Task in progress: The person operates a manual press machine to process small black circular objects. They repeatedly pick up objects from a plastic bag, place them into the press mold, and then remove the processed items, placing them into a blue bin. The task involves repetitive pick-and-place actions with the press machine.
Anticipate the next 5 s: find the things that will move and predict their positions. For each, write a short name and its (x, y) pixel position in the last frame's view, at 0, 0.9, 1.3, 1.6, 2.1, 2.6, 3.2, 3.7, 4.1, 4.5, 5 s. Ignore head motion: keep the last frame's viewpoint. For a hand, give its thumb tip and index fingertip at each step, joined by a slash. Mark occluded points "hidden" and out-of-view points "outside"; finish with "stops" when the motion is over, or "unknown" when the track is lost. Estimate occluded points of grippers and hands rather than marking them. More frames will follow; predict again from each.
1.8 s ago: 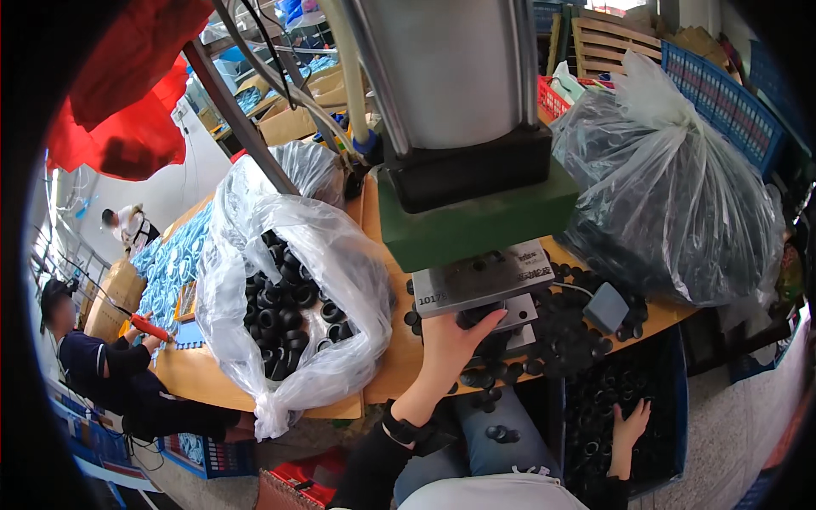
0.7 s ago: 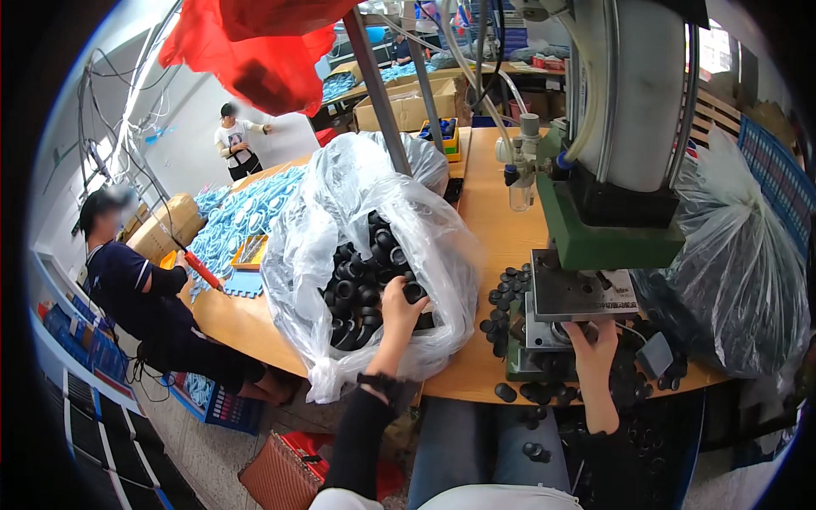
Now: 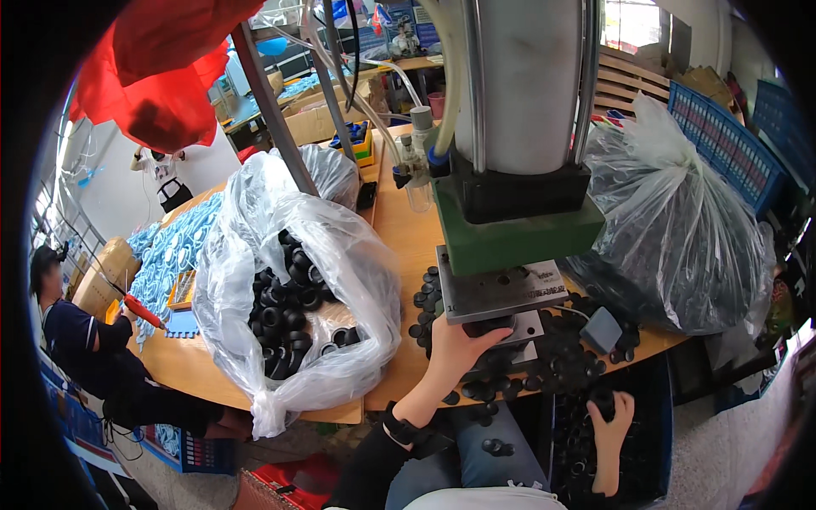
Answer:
black round cap: (485, 326) (502, 330) (509, 332) (587, 369) hidden hidden hidden hidden hidden hidden hidden
black round cap: (344, 337) (358, 337) (364, 325) (480, 331) (494, 325) (520, 328) (550, 332) hidden hidden hidden hidden
black round cap: hidden hidden hidden (342, 336) (342, 336) (345, 331) (450, 348) (500, 322) (500, 322) (511, 325) (510, 325)
black round cap: hidden hidden hidden (329, 350) (329, 350) (329, 350) (329, 350) (329, 350) (334, 349) (319, 321) (436, 326)
left hand: (507, 331)/(491, 307) (364, 347)/(358, 327) (378, 334)/(360, 309) (499, 334)/(479, 311) (496, 349)/(471, 309) (355, 339)/(336, 326) (484, 347)/(467, 314) (504, 348)/(477, 307) (346, 350)/(332, 337) (332, 327)/(315, 310) (437, 345)/(421, 313)
right hand: (588, 408)/(613, 390) (518, 343)/(533, 315) (493, 330)/(518, 305) (570, 369)/(594, 348) (592, 350)/(608, 326) (537, 345)/(556, 315) (534, 340)/(560, 315) (603, 358)/(624, 334) (588, 337)/(598, 319) (495, 326)/(511, 309) (495, 326)/(513, 301)

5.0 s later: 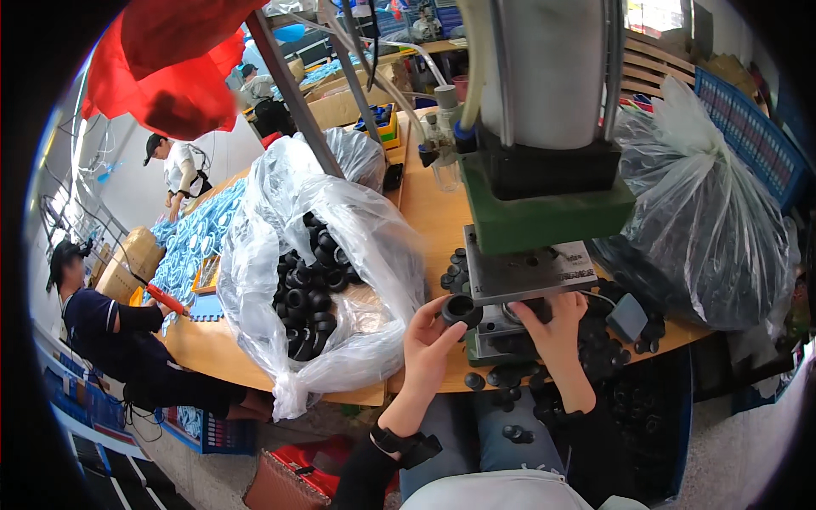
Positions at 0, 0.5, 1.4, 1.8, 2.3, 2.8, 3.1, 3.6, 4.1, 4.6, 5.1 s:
black round cap: (460, 310) (515, 310) (533, 305) (540, 303) (621, 353) hidden hidden hidden hidden hidden hidden
black round cap: hidden hidden (322, 320) (338, 311) (493, 312) (516, 309) (521, 306) (529, 307) (537, 308) (633, 396) hidden
black round cap: hidden hidden hidden hidden hidden hidden hidden (321, 303) (385, 317) (491, 313) (514, 312)
left hand: (461, 329)/(445, 296) (525, 321)/(511, 296) (335, 337)/(324, 334) (327, 311)/(333, 296) (514, 316)/(499, 294) (533, 315)/(515, 293) (467, 342)/(442, 301) (340, 329)/(328, 317) (376, 316)/(380, 298) (515, 328)/(509, 303) (533, 311)/(515, 291)
right hand: (520, 311)/(538, 285) (620, 387)/(646, 368) (572, 327)/(584, 299) (520, 295)/(534, 273) (605, 353)/(630, 332) (612, 347)/(636, 320) (608, 325)/(615, 320) (553, 320)/(567, 295) (520, 305)/(535, 283) (623, 395)/(639, 383) (629, 354)/(653, 331)

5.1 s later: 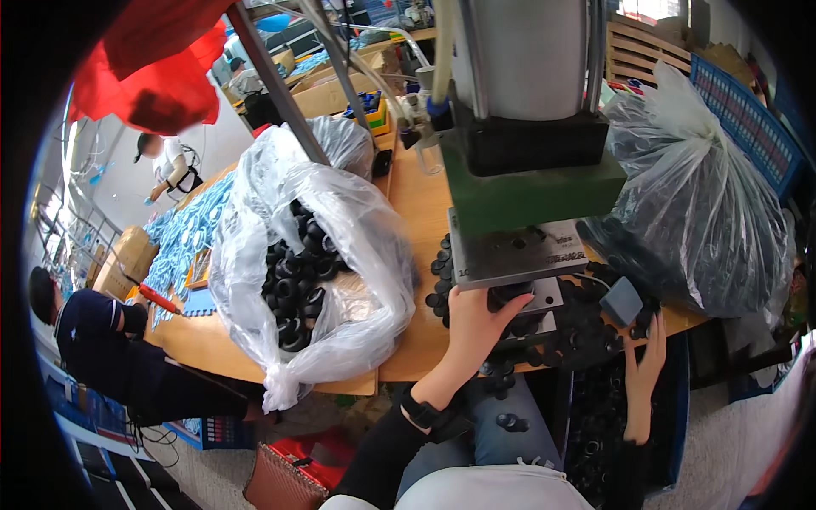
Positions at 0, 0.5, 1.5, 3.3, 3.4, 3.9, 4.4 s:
black round cap: (507, 296) (509, 289) (538, 297) hidden hidden hidden hidden
black round cap: hidden hidden (398, 301) (532, 290) (532, 290) (601, 328) (643, 408)
black round cap: hidden hidden hidden (324, 276) (326, 277) (469, 308) (507, 294)
left hand: (528, 295)/(509, 274) (519, 317)/(490, 279) (407, 318)/(383, 280) (339, 289)/(322, 267) (342, 291)/(325, 267) (493, 309)/(473, 274) (516, 302)/(504, 277)
right hand: (627, 341)/(652, 318) (582, 307)/(604, 281) (528, 300)/(553, 275) (512, 290)/(524, 265) (509, 290)/(521, 264) (583, 333)/(605, 310) (636, 406)/(657, 396)

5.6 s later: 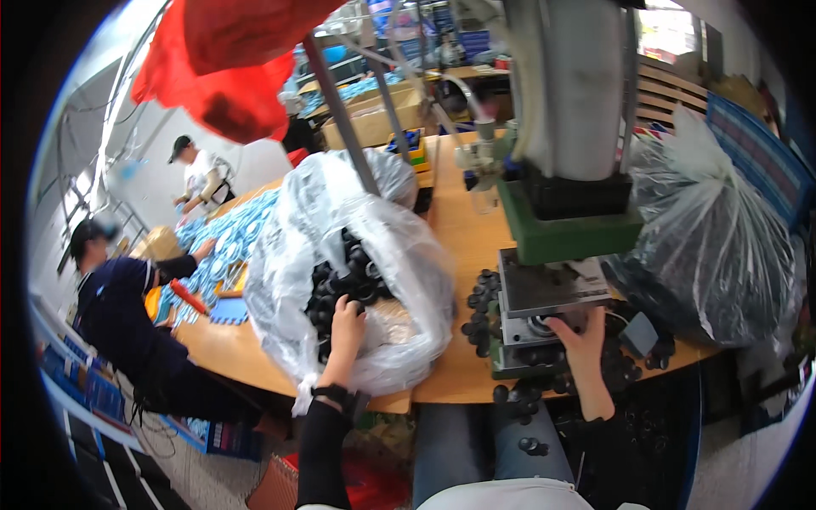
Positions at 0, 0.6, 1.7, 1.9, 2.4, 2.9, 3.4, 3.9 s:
black round cap: (574, 320) (603, 344) hidden hidden hidden hidden hidden hidden
black round cap: (353, 306) (491, 330) (557, 324) (556, 325) (554, 327) (644, 399) hidden hidden
black round cap: hidden hidden hidden (322, 318) (399, 348) (527, 325) (542, 324) hidden
left hand: (364, 316)/(356, 312) (510, 341)/(498, 310) (353, 328)/(342, 320) (325, 322)/(313, 321) (388, 356)/(376, 327) (545, 331)/(535, 309) (552, 348)/(531, 301) (460, 355)/(429, 324)
right hand: (551, 320)/(576, 296) (587, 353)/(614, 329) (627, 332)/(632, 315) (600, 343)/(607, 319) (536, 326)/(552, 300) (633, 401)/(653, 383) (624, 354)/(636, 335) (624, 347)/(634, 328)

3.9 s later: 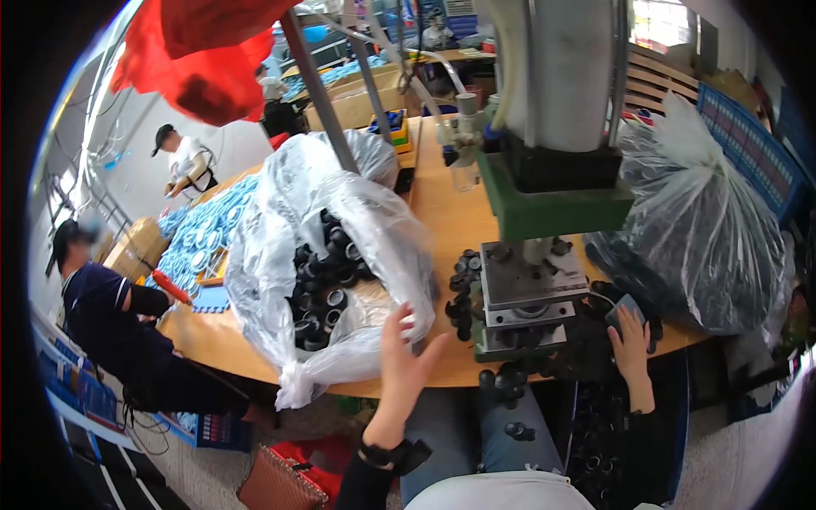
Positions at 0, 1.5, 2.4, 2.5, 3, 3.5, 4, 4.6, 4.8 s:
black round cap: hidden (338, 287) (502, 317) (511, 313) (523, 304) (551, 312) (549, 312) hidden hidden
black round cap: hidden hidden hidden hidden hidden (332, 312) (332, 314) (458, 316) (493, 310)
left hand: (443, 337)/(411, 305) (346, 304)/(343, 288) (526, 321)/(510, 299) (533, 315)/(517, 298) (536, 324)/(513, 291) (339, 318)/(340, 310) (336, 323)/(330, 308) (471, 327)/(457, 296) (515, 314)/(497, 294)
right hand: (612, 331)/(622, 311) (600, 262)/(624, 241) (609, 324)/(626, 305) (608, 324)/(626, 305) (605, 318)/(622, 302) (538, 312)/(554, 288) (534, 320)/(559, 295) (623, 403)/(653, 394) (621, 359)/(645, 346)

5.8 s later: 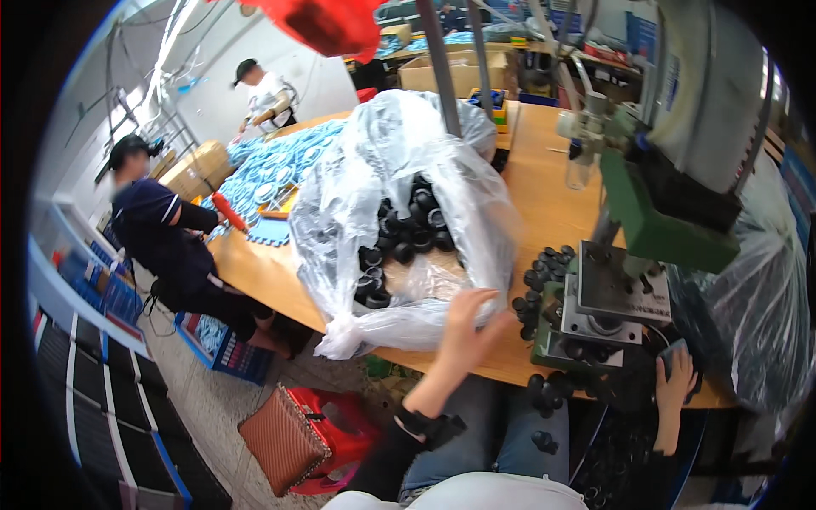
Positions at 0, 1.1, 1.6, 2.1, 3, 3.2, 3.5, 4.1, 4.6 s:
black round cap: (608, 320) (667, 399) hidden hidden hidden hidden hidden hidden hidden
black round cap: hidden (577, 318) (595, 320) (628, 352) (673, 399) (660, 422) hidden hidden hidden
black round cap: hidden hidden hidden (385, 251) (577, 317) (592, 324) (595, 321) (600, 327) (603, 332)
black round cap: hidden hidden hidden hidden (410, 268) (410, 268) (410, 268) (396, 269) (472, 272)
left hand: (503, 318)/(492, 291) (584, 336)/(578, 308) (597, 349)/(591, 302) (395, 262)/(379, 250) (600, 327)/(584, 282) (606, 333)/(595, 304) (604, 334)/(591, 300) (410, 273)/(397, 259) (473, 286)/(457, 259)
right hand: (661, 361)/(677, 349) (658, 393)/(676, 381) (657, 367)/(676, 350) (639, 356)/(658, 337) (661, 393)/(682, 381) (651, 417)/(675, 410) (654, 361)/(677, 345) (634, 353)/(653, 333) (591, 324)/(616, 307)

